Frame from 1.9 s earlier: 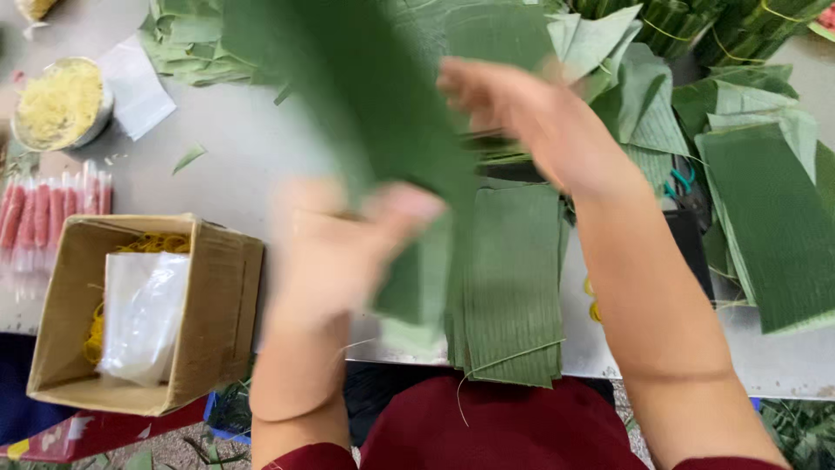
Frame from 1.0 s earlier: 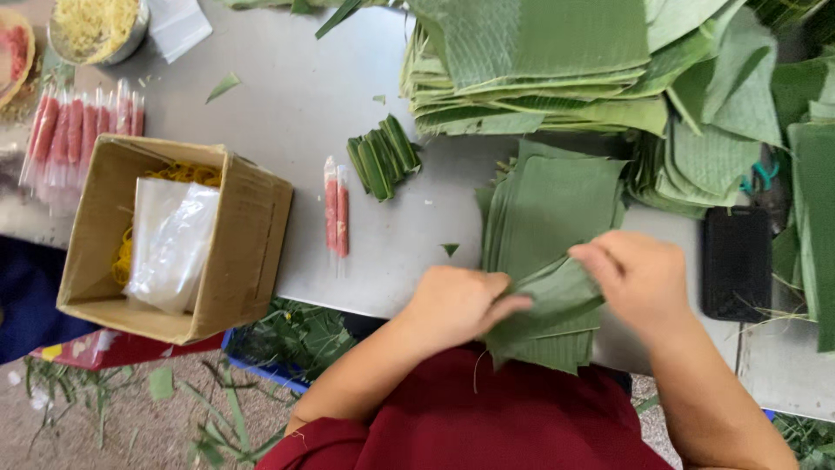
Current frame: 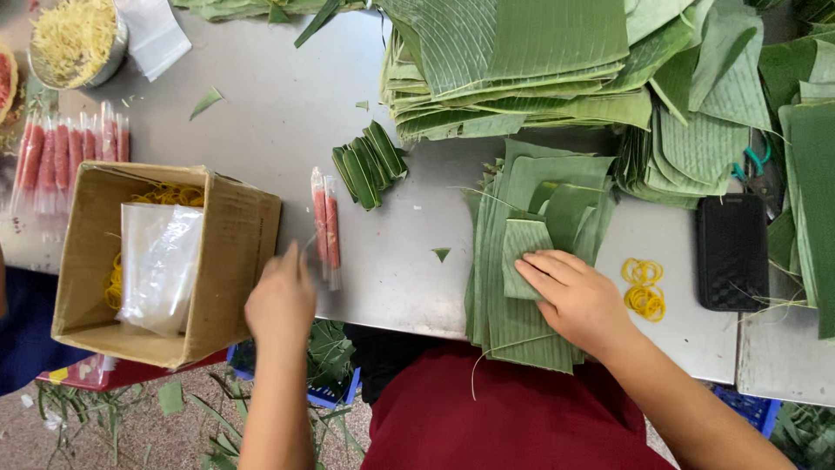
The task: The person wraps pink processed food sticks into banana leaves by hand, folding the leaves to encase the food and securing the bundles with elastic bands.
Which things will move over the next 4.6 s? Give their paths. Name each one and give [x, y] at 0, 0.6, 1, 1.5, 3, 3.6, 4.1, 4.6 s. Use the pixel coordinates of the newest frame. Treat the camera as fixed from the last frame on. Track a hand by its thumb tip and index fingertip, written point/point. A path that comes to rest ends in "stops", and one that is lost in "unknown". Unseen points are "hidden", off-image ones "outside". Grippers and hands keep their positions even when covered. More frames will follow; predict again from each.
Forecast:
banana leaf wrapper: [541, 238] [545, 244] [545, 244] [550, 250] [557, 256] [559, 246] [553, 219] [541, 186]
pink food stick in plastic: [320, 219] [381, 225] [530, 268] [534, 272] hidden hidden hidden hidden
left hand: [305, 265]/[295, 258] [401, 250]/[391, 222] [493, 254]/[508, 266] [518, 306]/[521, 276] [545, 265]/[541, 258] [544, 264]/[540, 251] [540, 233]/[538, 220] [531, 207]/[531, 176]
right hand: [542, 298]/[520, 263] [530, 298]/[527, 257] [568, 280]/[566, 293] [548, 303]/[552, 275] [559, 281]/[564, 265] [559, 277]/[561, 255] [557, 246]/[556, 221] [551, 210]/[549, 181]

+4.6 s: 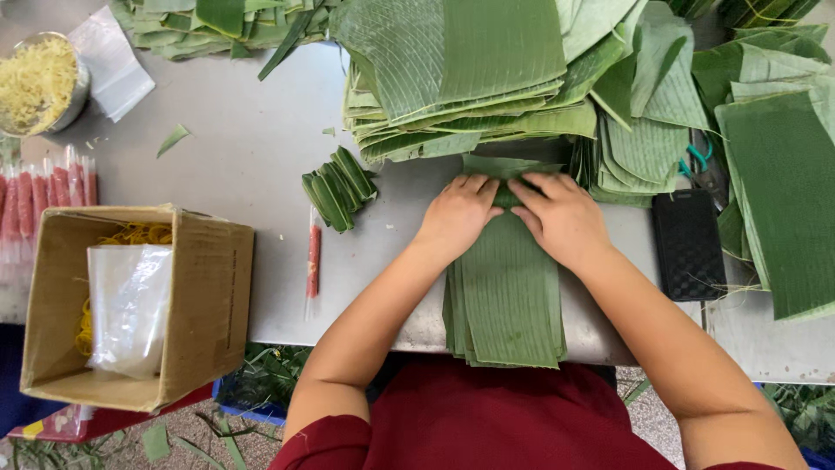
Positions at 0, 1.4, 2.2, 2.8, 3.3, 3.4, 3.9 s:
banana leaf wrapper: [506, 192] [486, 295] [521, 302] [557, 317] [506, 300] [509, 308] [492, 345]
yellow elastic band: hidden hidden hidden hidden [604, 271] [607, 272] [534, 274]
left hand: [500, 212]/[496, 182] [495, 326]/[490, 243] [513, 346]/[515, 256] [540, 360]/[552, 272] [515, 350]/[500, 255] [513, 356]/[501, 258] [497, 381]/[498, 277]
right hand: [519, 214]/[513, 186] [497, 333]/[488, 278] [530, 279]/[521, 254] [558, 295]/[546, 280] [617, 270]/[619, 262] [621, 268]/[628, 261] [531, 283]/[526, 284]

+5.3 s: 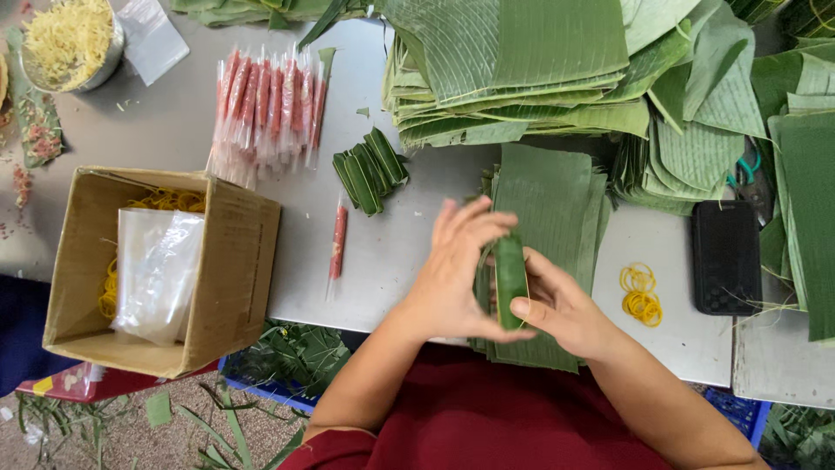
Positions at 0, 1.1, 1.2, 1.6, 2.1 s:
banana leaf wrapper: [510, 281] [351, 264] stops
dark green banana leaf piece: [561, 42] [561, 39] [485, 135] [498, 205] [488, 208]
left hand: [525, 331]/[503, 230] [397, 252]/[397, 220] [420, 221]/[441, 197] [486, 243]/[501, 230] [494, 251]/[512, 233]
right hand: [520, 303]/[502, 263] [517, 107]/[515, 93] [482, 258]/[475, 245] [541, 228]/[538, 214] [541, 243]/[553, 220]

